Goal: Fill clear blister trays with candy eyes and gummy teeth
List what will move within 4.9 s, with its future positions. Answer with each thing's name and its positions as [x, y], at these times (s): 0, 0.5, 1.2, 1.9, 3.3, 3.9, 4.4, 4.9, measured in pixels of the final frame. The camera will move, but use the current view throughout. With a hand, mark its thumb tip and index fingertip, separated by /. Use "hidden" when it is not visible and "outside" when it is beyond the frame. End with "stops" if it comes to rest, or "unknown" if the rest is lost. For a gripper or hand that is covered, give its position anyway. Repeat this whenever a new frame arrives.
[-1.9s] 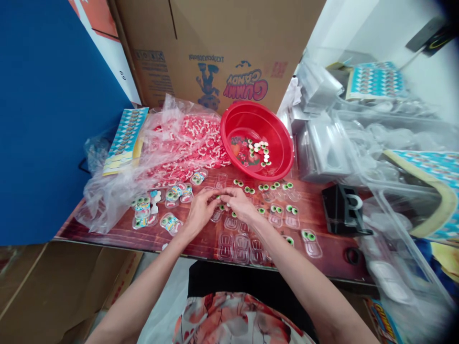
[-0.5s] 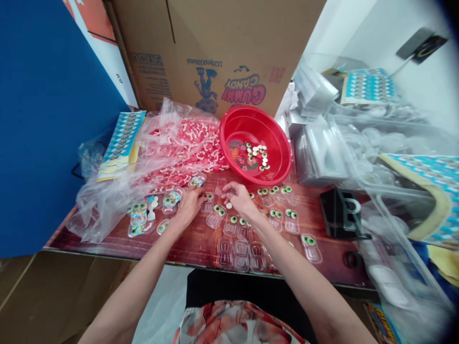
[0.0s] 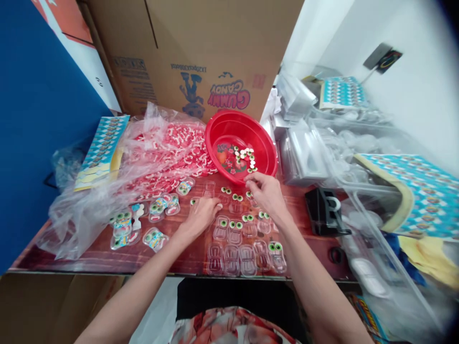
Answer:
green and white candy eye: hidden hidden hidden hidden hidden [256, 165] [265, 229] [264, 249]
left hand: [219, 207]/[219, 208] [213, 199]/[216, 196] [205, 186]/[210, 182] [203, 186]/[208, 186] [228, 163]/[228, 174] [229, 161]/[227, 171] [259, 237]/[257, 234] [254, 254]/[256, 246]
right hand: [249, 183]/[243, 182] [251, 165]/[248, 166] [234, 172]/[234, 172] [214, 190]/[209, 187] [253, 176]/[247, 174] [259, 170]/[259, 166] [265, 234]/[264, 230] [270, 250]/[263, 248]

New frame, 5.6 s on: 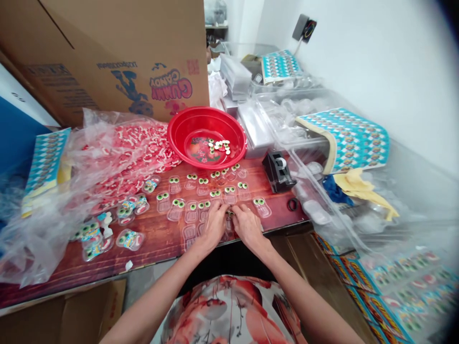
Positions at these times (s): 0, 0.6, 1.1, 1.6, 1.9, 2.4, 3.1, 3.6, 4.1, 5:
green and white candy eye: hidden hidden hidden [212, 164] [208, 218] [210, 220] [212, 223] [197, 231] hidden hidden
left hand: [225, 214]/[233, 209] [228, 211]/[232, 208] [182, 199]/[183, 195] [201, 196]/[203, 192] [211, 218]/[213, 217] [214, 226]/[219, 223] [217, 224]/[218, 221] [205, 233]/[208, 228] [193, 257]/[193, 263] [192, 258]/[196, 261]
right hand: [235, 214]/[231, 211] [237, 180]/[234, 183] [221, 148]/[221, 148] [213, 171]/[212, 170] [217, 217]/[213, 216] [226, 223]/[223, 222] [217, 227]/[217, 225] [208, 231]/[205, 232] [196, 264]/[193, 264] [193, 257]/[193, 270]

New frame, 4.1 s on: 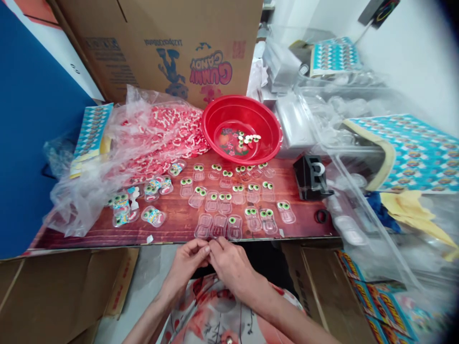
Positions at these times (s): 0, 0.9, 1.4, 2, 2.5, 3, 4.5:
green and white candy eye: hidden hidden [221, 246] [218, 230] [217, 220] [221, 218] [221, 218]
left hand: [212, 246]/[210, 252] [212, 247]/[213, 250] [221, 243]/[220, 244] [215, 221]/[219, 216] [217, 221]/[220, 219] [212, 217]/[215, 214] [213, 221]/[216, 215]
right hand: [212, 253]/[209, 253] [212, 246]/[211, 258] [224, 240]/[221, 243] [240, 223]/[234, 221] [242, 217]/[236, 217] [245, 142]/[244, 142] [229, 207]/[225, 212]

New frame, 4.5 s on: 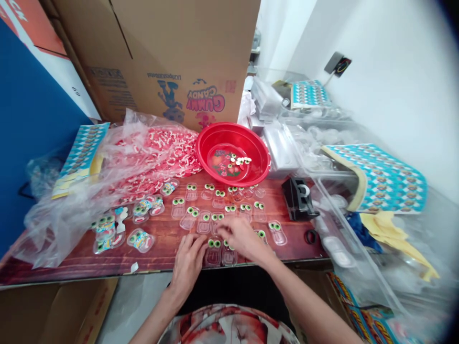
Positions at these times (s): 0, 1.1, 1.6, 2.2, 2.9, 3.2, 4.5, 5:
yellow cloth: [387, 233] [387, 233] [387, 233] [387, 233] [387, 233] [387, 233] [387, 233] [383, 225]
left hand: [205, 245]/[208, 238] [178, 243]/[180, 238] [195, 249]/[192, 247] [192, 240]/[196, 237] [192, 244]/[200, 236] [195, 242]/[200, 234] [203, 261]/[197, 241] [197, 250]/[188, 235]
right hand: [221, 229]/[217, 235] [232, 177]/[230, 176] [195, 254]/[191, 250] [200, 245]/[194, 245] [205, 241]/[197, 239] [205, 241]/[201, 241] [365, 241]/[356, 235] [392, 230]/[388, 222]

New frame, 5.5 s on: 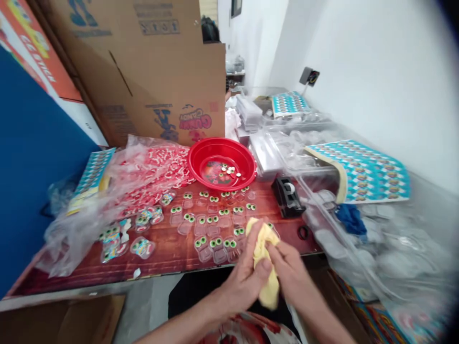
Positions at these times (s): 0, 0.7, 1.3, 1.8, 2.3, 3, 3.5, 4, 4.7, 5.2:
red plastic basin: [222, 163] [222, 163] [210, 152] [217, 150] stops
yellow cloth: [264, 256] [210, 237] [179, 225] [177, 228] [187, 224] [184, 218] [190, 214] [227, 247] [239, 226] [347, 208]
right hand: [273, 238]/[269, 247] [220, 212]/[220, 204] [226, 172]/[229, 173] [240, 162]/[240, 166] [234, 175]/[232, 179] [230, 172]/[231, 173] [221, 180]/[218, 180] [229, 214]/[227, 224] [240, 240]/[228, 225] [327, 205]/[333, 193]

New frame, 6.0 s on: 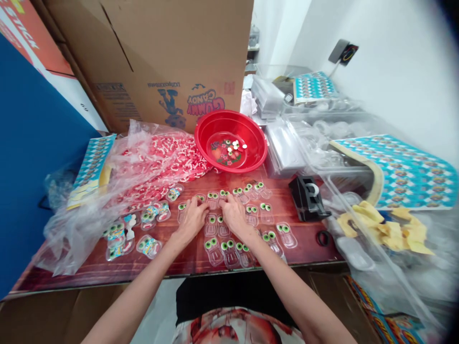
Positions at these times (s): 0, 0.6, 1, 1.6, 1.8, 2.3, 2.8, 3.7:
clear blister tray: [240, 195] [239, 194] [230, 194] stops
clear blister tray: [252, 192] [252, 192] [252, 192] [242, 192] stops
left hand: [206, 210]/[209, 208] [205, 206]/[206, 204] [209, 207]/[213, 203] [202, 206]/[204, 203] [204, 206]/[205, 202] [206, 206]/[208, 202] [202, 235]/[206, 229] [181, 241]/[186, 233]
right hand: [224, 207]/[222, 208] [239, 202]/[236, 201] [227, 204]/[226, 205] [240, 200]/[239, 201] [240, 198]/[238, 198] [255, 195]/[253, 198] [272, 226]/[269, 222] [246, 235]/[240, 231]

